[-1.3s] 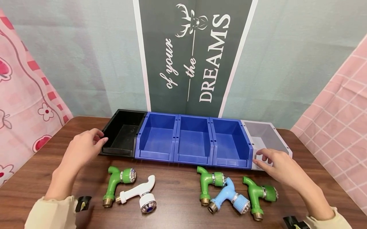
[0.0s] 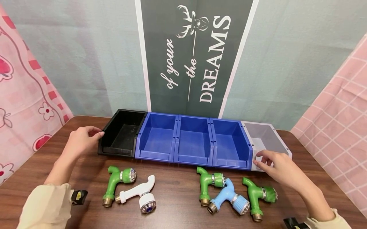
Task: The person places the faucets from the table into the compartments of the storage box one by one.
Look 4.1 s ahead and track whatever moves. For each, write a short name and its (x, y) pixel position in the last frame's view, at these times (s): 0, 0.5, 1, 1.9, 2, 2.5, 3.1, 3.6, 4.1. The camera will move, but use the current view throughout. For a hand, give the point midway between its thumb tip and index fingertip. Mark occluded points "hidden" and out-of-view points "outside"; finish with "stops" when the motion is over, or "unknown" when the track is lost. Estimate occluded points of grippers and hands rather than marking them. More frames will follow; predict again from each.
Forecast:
right hand: (260, 162) (264, 165) (267, 170) (275, 186) (275, 187) (276, 193) (277, 196) (277, 192) (277, 188)

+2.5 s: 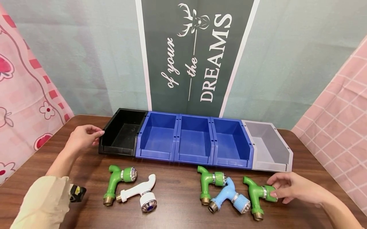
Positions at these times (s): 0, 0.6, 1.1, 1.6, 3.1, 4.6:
green plastic faucet: (256, 191) (256, 191) (256, 189) (257, 186) (264, 177) (274, 150)
right hand: (277, 192) (278, 195) (278, 191) (278, 187) (287, 174) (299, 148)

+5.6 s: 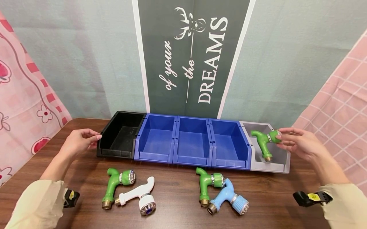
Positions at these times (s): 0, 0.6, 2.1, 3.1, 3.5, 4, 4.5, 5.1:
green plastic faucet: (264, 139) (259, 141) (257, 146) stops
right hand: (286, 135) (278, 135) (270, 140) (273, 142) (272, 143) (270, 145) (265, 153) (261, 164)

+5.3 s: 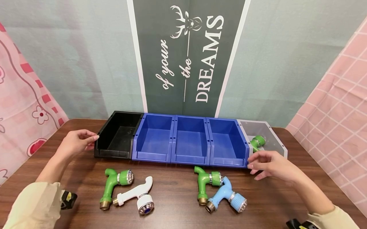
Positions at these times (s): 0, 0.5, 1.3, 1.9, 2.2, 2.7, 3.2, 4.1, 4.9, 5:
light blue plastic faucet: (226, 193) (226, 193) (226, 193) (226, 193) (227, 193) (228, 192) (230, 190) (233, 187) (235, 184) (235, 184)
right hand: (255, 166) (249, 178) (243, 193) (242, 199) (242, 201) (243, 200) (247, 194) (252, 184) (253, 179) (254, 179)

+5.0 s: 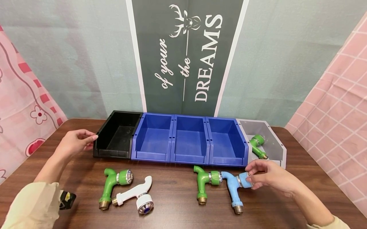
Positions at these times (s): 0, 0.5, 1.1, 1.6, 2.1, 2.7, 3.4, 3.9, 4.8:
light blue plastic faucet: (235, 183) (235, 182) (235, 182) (236, 179) (236, 176) (235, 170) (233, 161) (233, 156) (230, 145)
right hand: (253, 178) (254, 178) (254, 177) (255, 174) (256, 171) (252, 164) (250, 154) (252, 148) (247, 138)

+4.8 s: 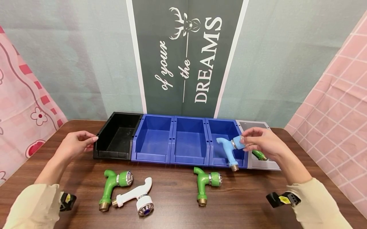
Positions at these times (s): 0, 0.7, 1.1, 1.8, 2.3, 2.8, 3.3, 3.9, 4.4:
light blue plastic faucet: (230, 146) (227, 141) (224, 136) (221, 138) (218, 142) stops
right hand: (247, 139) (244, 133) (241, 128) (235, 130) (231, 135) (230, 135) (231, 135) (234, 135) (235, 137)

